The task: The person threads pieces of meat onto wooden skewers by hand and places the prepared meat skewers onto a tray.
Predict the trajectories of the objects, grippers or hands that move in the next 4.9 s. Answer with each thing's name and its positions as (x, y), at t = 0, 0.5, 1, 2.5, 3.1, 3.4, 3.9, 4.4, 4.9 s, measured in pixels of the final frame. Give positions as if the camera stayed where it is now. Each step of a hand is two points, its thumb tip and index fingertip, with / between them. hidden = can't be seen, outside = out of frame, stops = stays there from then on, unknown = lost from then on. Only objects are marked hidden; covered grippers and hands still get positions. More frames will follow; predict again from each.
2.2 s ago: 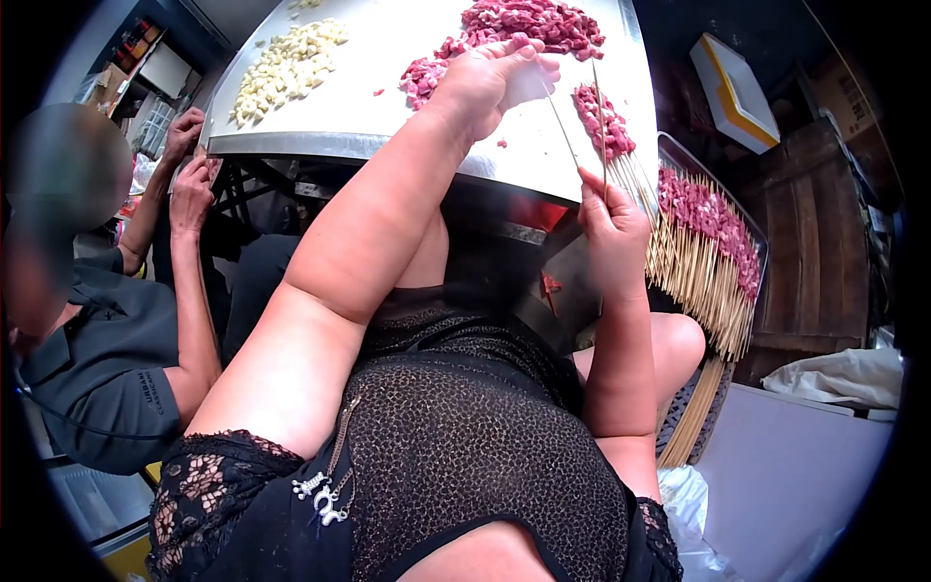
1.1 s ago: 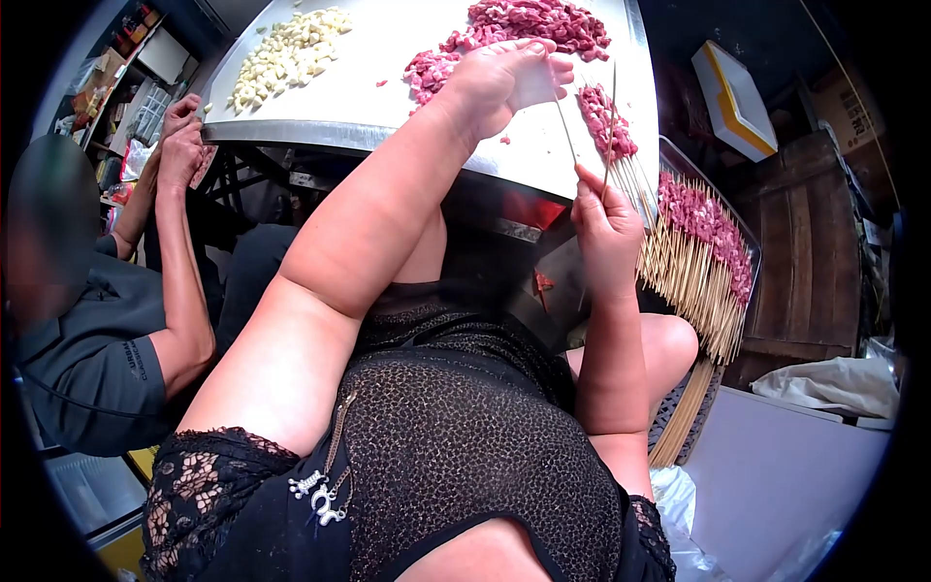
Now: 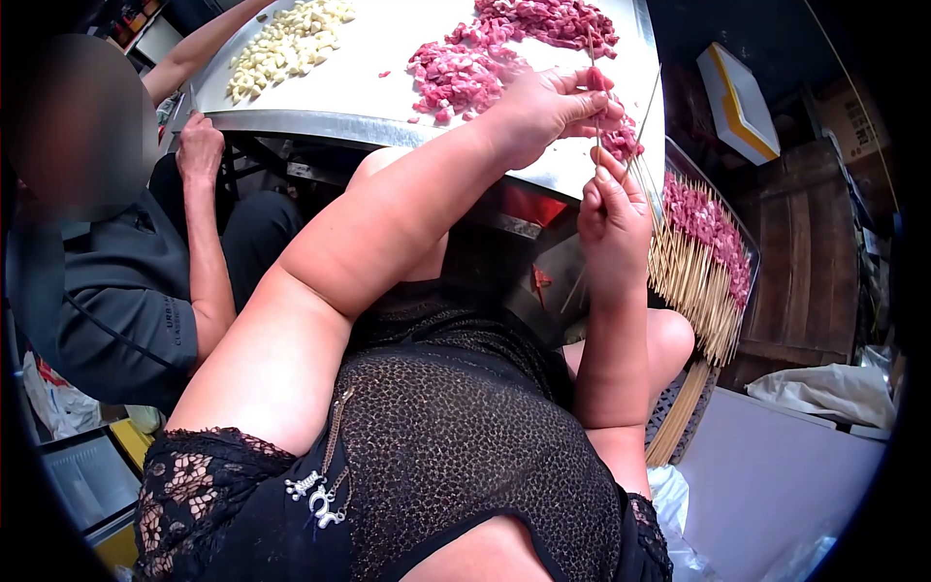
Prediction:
wooden skewer: (596, 109) (594, 102) (598, 102) (559, 118) (558, 117) (557, 120) (554, 120) (561, 119) (565, 112)
wooden skewer: (640, 131) (643, 138) (647, 142) (602, 147) (605, 145) (602, 147) (604, 150) (606, 149) (608, 142)
piece of raw meat: (596, 80) (589, 59) (595, 61) (554, 104) (553, 102) (550, 104) (548, 107) (557, 108) (561, 98)
piece of raw meat: hidden hidden (507, 30) (522, 23) (504, 9) (503, 2) (494, 5) (519, 10) (555, 38)
left hand: (605, 95)/(614, 94) (518, 20)/(514, 20) (507, 30)/(506, 35) (518, 18)/(530, 30) (497, 5)/(514, 12) (504, 7)/(526, 15) (491, 1)/(512, 12) (511, 7)/(531, 13) (546, 27)/(567, 37)
right hand: (603, 172)/(594, 150) (608, 186)/(598, 167) (613, 188)/(602, 170) (588, 201)/(582, 183) (586, 201)/(581, 182) (585, 201)/(579, 183) (587, 206)/(580, 187) (590, 203)/(584, 188) (583, 193)/(578, 175)

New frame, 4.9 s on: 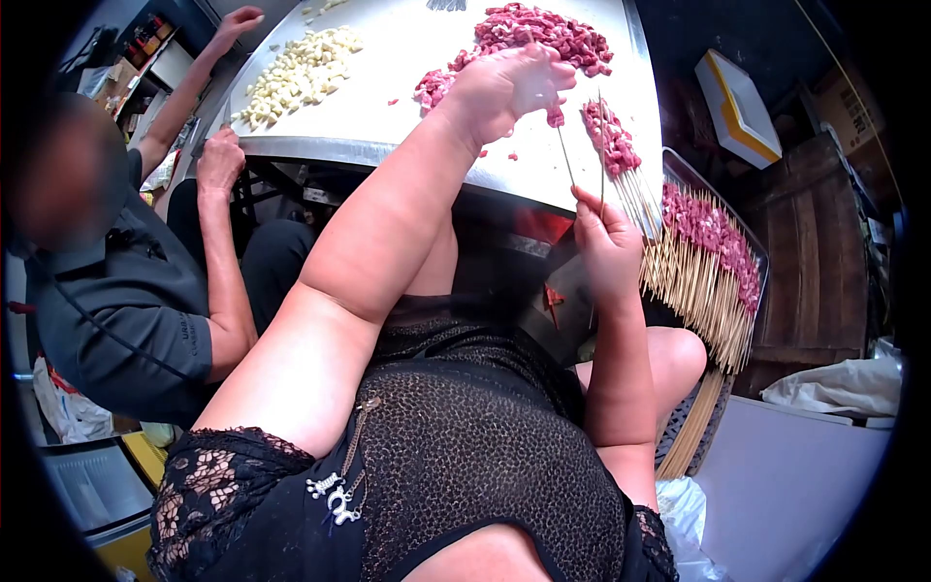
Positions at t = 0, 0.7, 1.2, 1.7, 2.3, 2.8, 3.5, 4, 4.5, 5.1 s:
wooden skewer: (560, 131) (599, 116) (562, 135) (563, 143) (563, 139) (564, 139) (561, 141) (554, 141) (551, 140) (544, 144)
wooden skewer: (602, 157) (649, 150) (609, 163) (609, 168) (608, 167) (606, 167) (598, 165) (602, 163) (599, 162) (557, 150)
piece of raw meat: (556, 118) (598, 92) (559, 126) (560, 136) (559, 130) (559, 131) (556, 131) (548, 128) (545, 124) hidden
piece of raw meat: (545, 61) (590, 67) (551, 107) (551, 117) (552, 112) (551, 113) (550, 113) (543, 109) hidden hidden
piece of raw meat: hidden hidden (502, 46) (515, 46) (517, 42) (506, 36) (518, 38) (520, 40) (534, 51) (530, 66)
left hand: (536, 51)/(557, 59) (531, 85)/(518, 83) (498, 39)/(516, 52) (507, 43)/(517, 47) (523, 52)/(531, 48) (503, 38)/(525, 43) (510, 41)/(532, 45) (512, 44)/(535, 48) (520, 47)/(547, 52) (528, 58)/(549, 72)
right hand: (582, 208)/(576, 191) (617, 201)/(611, 182) (593, 214)/(587, 197) (596, 222)/(590, 204) (590, 216)/(587, 200) (596, 219)/(595, 201) (588, 218)/(588, 200) (576, 214)/(569, 198) (571, 213)/(557, 197) (552, 216)/(554, 194)

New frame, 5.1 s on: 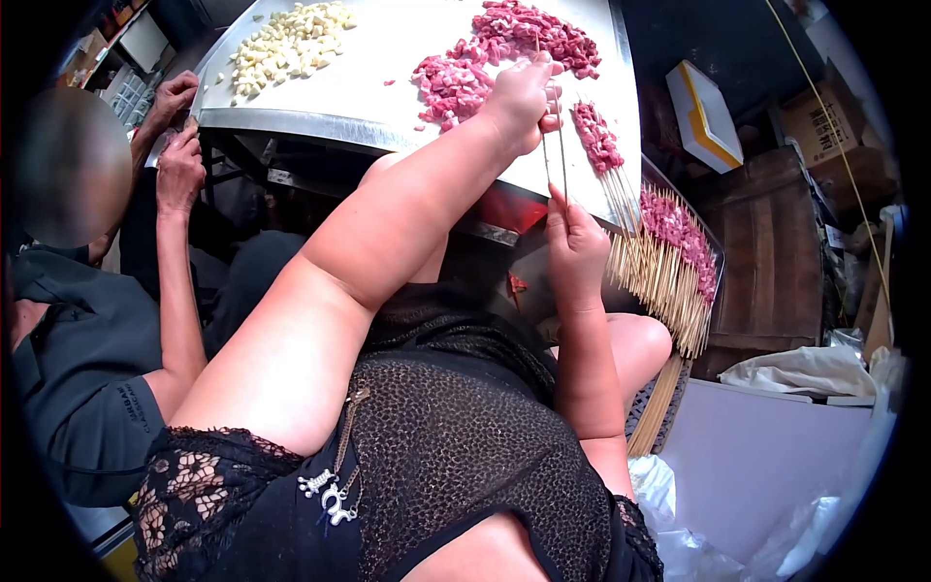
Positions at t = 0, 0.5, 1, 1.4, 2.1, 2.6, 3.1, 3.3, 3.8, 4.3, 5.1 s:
wooden skewer: (544, 138) (568, 137) (615, 133) (631, 151) stops
wooden skewer: (561, 145) (603, 171) hidden hidden (598, 159) (576, 132) (572, 130) (575, 132) (571, 126) (560, 121) (594, 118)
piece of raw meat: hidden hidden hidden hidden (542, 49) (548, 56) (550, 49) (555, 53) (564, 68) (556, 63) (593, 134)
left hand: (544, 58)/(560, 73) (555, 52)/(583, 90) (579, 32)/(592, 50) (540, 79)/(527, 74) (543, 42)/(554, 57) (548, 51)/(564, 67) (560, 57)/(565, 67) (560, 58)/(568, 68) (570, 78)/(578, 85) (552, 59)/(565, 67) (598, 127)/(604, 135)
right hand: (552, 205)/(555, 186) (572, 218)/(570, 199) (633, 203)/(635, 181) (679, 182)/(676, 173) (613, 199)/(608, 200) (593, 195)/(593, 172) (587, 184)/(586, 163) (586, 183)/(589, 162) (577, 181)/(575, 159) (569, 183)/(568, 164) (596, 168)/(589, 152)

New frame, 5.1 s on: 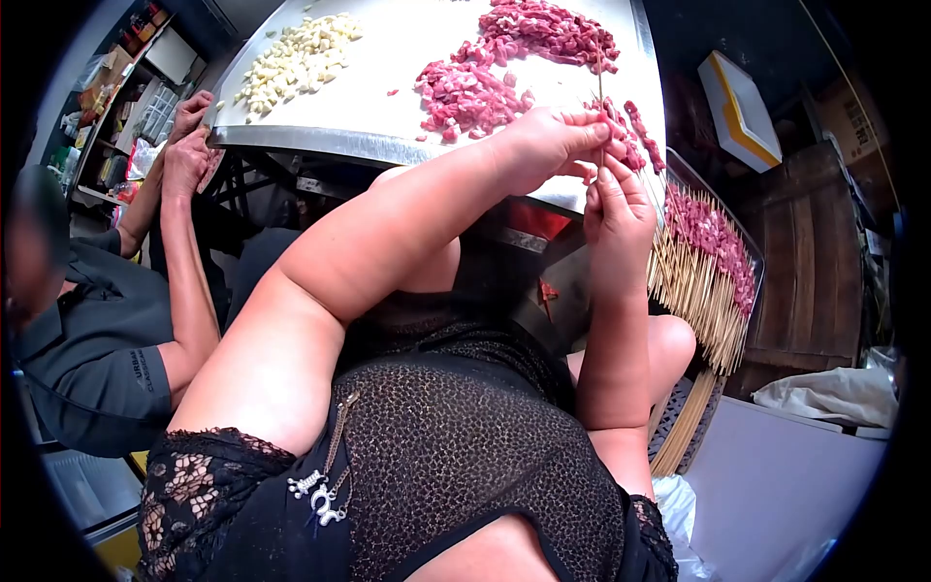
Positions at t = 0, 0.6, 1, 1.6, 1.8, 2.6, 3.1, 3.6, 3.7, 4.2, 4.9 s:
wooden skewer: (601, 116) (567, 123) (553, 130) (551, 130) (555, 129) (572, 129) (602, 109) (599, 117) (592, 123) (564, 129) (555, 126)
piece of raw meat: (601, 134) (568, 127) (555, 133) (554, 135) (557, 135) (573, 132) (604, 121) (601, 128) (592, 130) (568, 141) (559, 139)
piece of raw meat: hidden (477, 65) (501, 44) (515, 40) (522, 41) (562, 54) (599, 82) (595, 93) (584, 98) (557, 108) (549, 103)
piece of raw meat: hidden hidden hidden hidden hidden hidden hidden hidden (543, 58) (537, 45) (531, 42)
left hand: (605, 126)/(615, 135) (480, 78)/(459, 77) (494, 49)/(496, 57) (504, 34)/(524, 44) (510, 37)/(530, 43) (541, 43)/(567, 52) (529, 31)/(537, 34) (543, 92)/(534, 90) (545, 69)/(544, 68) (532, 43)/(548, 51) (520, 41)/(547, 51)
right hand: (605, 173)/(597, 154) (585, 194)/(577, 180) (578, 198)/(571, 180) (579, 198)/(575, 180) (582, 199)/(578, 181) (589, 196)/(583, 178) (611, 189)/(605, 169) (610, 195)/(602, 176) (602, 198)/(593, 180) (586, 204)/(581, 188) (574, 203)/(570, 186)

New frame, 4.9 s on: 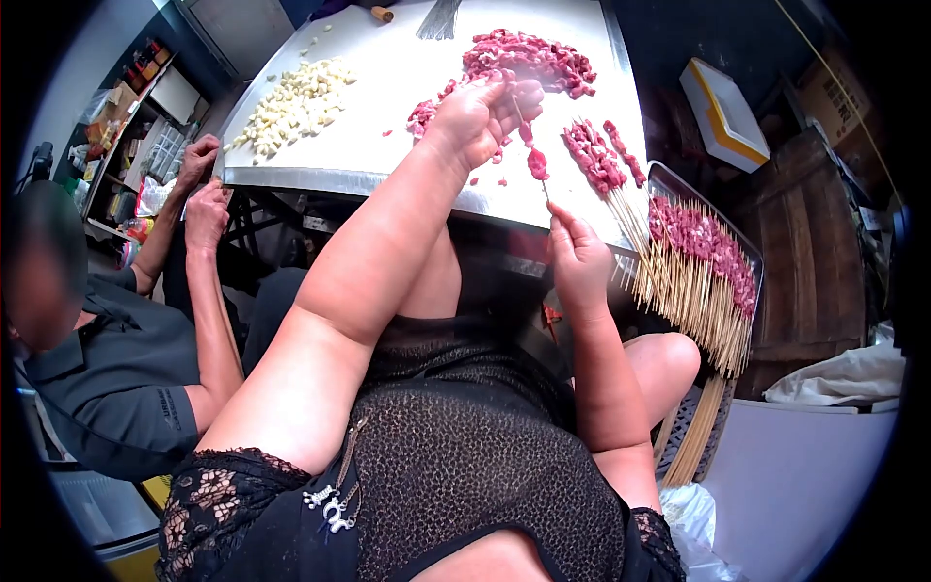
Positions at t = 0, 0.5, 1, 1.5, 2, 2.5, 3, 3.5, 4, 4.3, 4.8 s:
wooden skewer: (532, 153) (552, 159) (550, 149) (523, 143) (574, 135) (565, 141) (548, 157) (551, 154) (554, 147) (536, 152) (542, 148)
piece of raw meat: (537, 164) (556, 167) (552, 156) (558, 155) (563, 154) (569, 154) (553, 172) (556, 170) (558, 160) (540, 158) hidden
piece of raw meat: (503, 77) (525, 97) (547, 122) (558, 112) (568, 102) (559, 107) (537, 128) hidden hidden hidden hidden
piece of raw meat: hidden hidden hidden hidden hidden (510, 75) (509, 73) (520, 81) (544, 100) (527, 108) hidden
left hand: (493, 78)/(520, 84) (516, 89)/(533, 96) (542, 111)/(558, 122) (526, 91)/(543, 101) (491, 73)/(487, 75) (508, 80)/(513, 78) (499, 73)/(518, 76) (513, 79)/(531, 80) (531, 92)/(551, 97) (529, 92)/(545, 98) (508, 72)/(546, 90)
right hand: (556, 222)/(551, 207) (582, 218)/(581, 202) (565, 211)/(557, 196) (543, 219)/(542, 198) (587, 217)/(584, 197) (579, 217)/(576, 198) (574, 226)/(574, 210) (577, 222)/(578, 207) (572, 216)/(564, 201) (562, 220)/(561, 201) (555, 222)/(553, 201)

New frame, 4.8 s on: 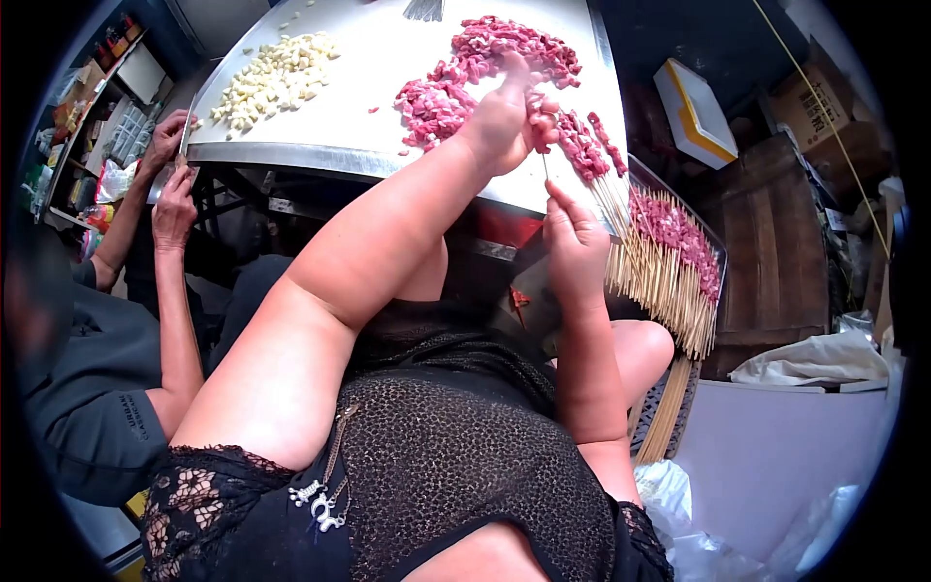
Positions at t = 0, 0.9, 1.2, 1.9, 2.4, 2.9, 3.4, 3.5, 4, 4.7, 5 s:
wooden skewer: (543, 134) (606, 156) hidden hidden hidden hidden hidden hidden hidden hidden hidden
bunch of meat skewers: (592, 169) (595, 170) (606, 172) (671, 224) (681, 264) hidden hidden hidden hidden hidden hidden
bunch of bare wooden skewers: hidden hidden hidden hidden (675, 399) (666, 407) (705, 409) (741, 375) (610, 149) (593, 157) (593, 162)
piece of raw meat: hidden hidden hidden hidden hidden hidden (462, 82) (470, 70) (531, 61) (517, 47) (518, 48)
left hand: (519, 58)/(549, 79) (508, 54)/(517, 70) (531, 69)/(541, 78) (553, 85)/(558, 88) (529, 76)/(538, 73) (441, 46)/(444, 39) (460, 90)/(462, 84) (473, 77)/(472, 75) (520, 48)/(532, 56) (521, 53)/(523, 51) (523, 54)/(522, 52)
right hand: (552, 205)/(550, 185) (622, 196)/(636, 182) (618, 224)/(635, 224) (662, 254)/(665, 242) (672, 397)/(675, 395) (653, 430)/(644, 437) (684, 429)/(686, 430) (715, 394)/(717, 390) (611, 212)/(601, 204) (584, 218)/(583, 213) (582, 227)/(585, 226)

